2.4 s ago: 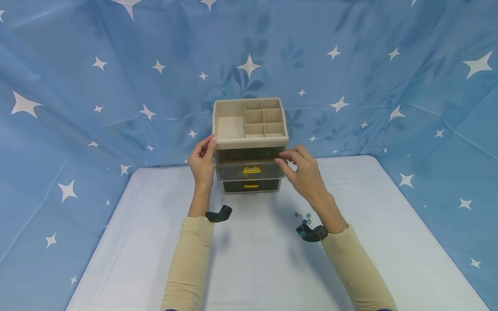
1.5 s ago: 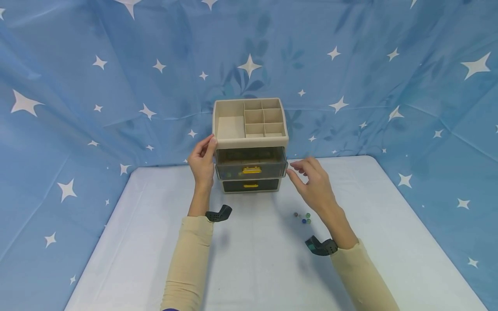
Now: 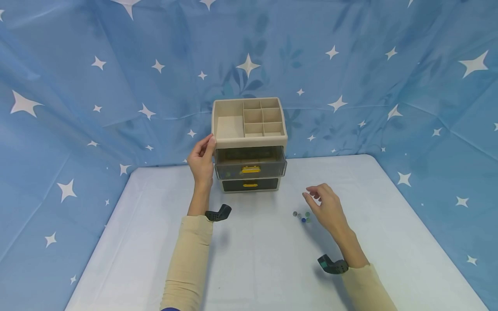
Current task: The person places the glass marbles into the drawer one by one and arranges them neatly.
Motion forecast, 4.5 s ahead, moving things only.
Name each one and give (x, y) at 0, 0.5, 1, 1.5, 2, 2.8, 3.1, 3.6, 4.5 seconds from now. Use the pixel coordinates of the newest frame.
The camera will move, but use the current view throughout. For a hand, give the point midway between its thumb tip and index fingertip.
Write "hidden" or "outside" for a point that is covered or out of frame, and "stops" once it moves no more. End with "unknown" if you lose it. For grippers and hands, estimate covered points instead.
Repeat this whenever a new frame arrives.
green glass marble: (307, 214) (307, 214) (307, 214) (307, 214) (307, 214) (307, 213) (307, 207) (306, 201) (301, 188)
right hand: (310, 193) (313, 202) (314, 209) (312, 212) (312, 213) (313, 210) (312, 206) (311, 200) (306, 189)

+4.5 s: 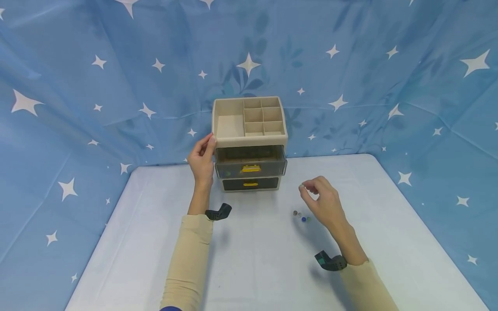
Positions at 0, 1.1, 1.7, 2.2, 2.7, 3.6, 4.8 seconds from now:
green glass marble: (301, 187) (294, 164) (283, 156) (281, 156) hidden hidden hidden
right hand: (306, 189) (299, 166) (287, 158) (286, 158) (286, 159) (295, 164) (302, 185)

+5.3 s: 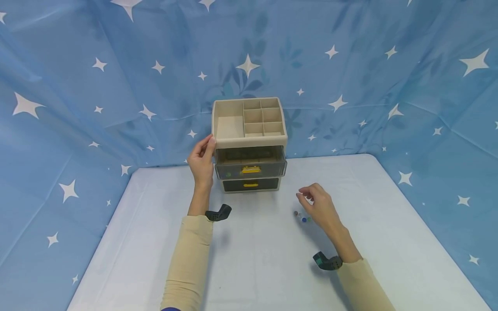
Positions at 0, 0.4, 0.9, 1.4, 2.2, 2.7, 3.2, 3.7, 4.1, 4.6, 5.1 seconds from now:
dark brownish glass marble: (296, 213) (296, 213) (296, 213) (296, 213) (295, 213) (295, 213) (296, 209) (295, 204) (295, 197) (292, 184) (288, 165)
right hand: (302, 195) (303, 202) (303, 207) (301, 212) (300, 216) (300, 215) (301, 211) (300, 205) (299, 198) (297, 185) (294, 168)

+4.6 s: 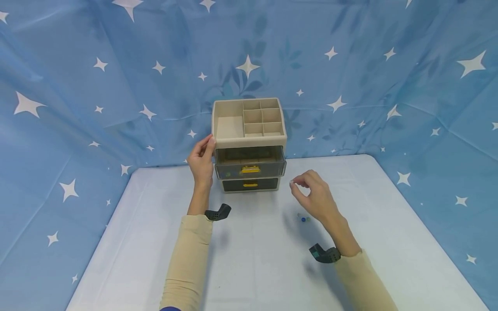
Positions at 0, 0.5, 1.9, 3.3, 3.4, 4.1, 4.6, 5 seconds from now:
dark brownish glass marble: (292, 184) (287, 165) hidden hidden hidden hidden hidden hidden
right hand: (297, 185) (293, 168) (288, 161) (304, 179) (304, 180) (306, 193) (305, 199) (303, 204)

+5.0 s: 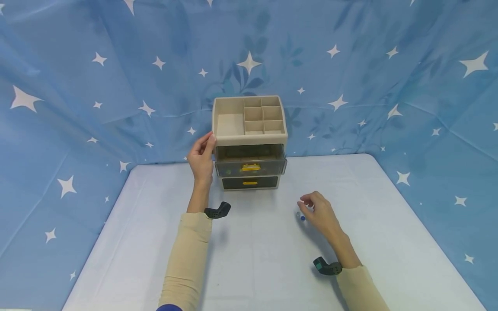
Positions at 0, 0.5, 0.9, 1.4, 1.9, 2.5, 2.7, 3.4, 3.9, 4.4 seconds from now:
clear pale glass marble: (299, 214) (299, 214) (299, 214) (297, 214) (298, 213) (299, 204) (300, 201) (300, 189) (297, 177) (291, 163)
right hand: (303, 203) (304, 208) (302, 213) (303, 215) (304, 214) (304, 204) (305, 201) (305, 189) (302, 178) (296, 166)

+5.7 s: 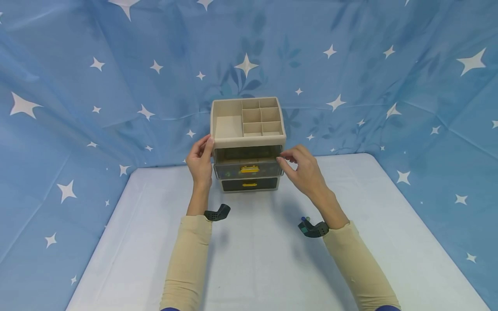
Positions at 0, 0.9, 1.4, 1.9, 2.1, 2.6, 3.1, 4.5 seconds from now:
right hand: (284, 159) (291, 162) (297, 167) (301, 174) (302, 177) (305, 187) (308, 195) (307, 217)

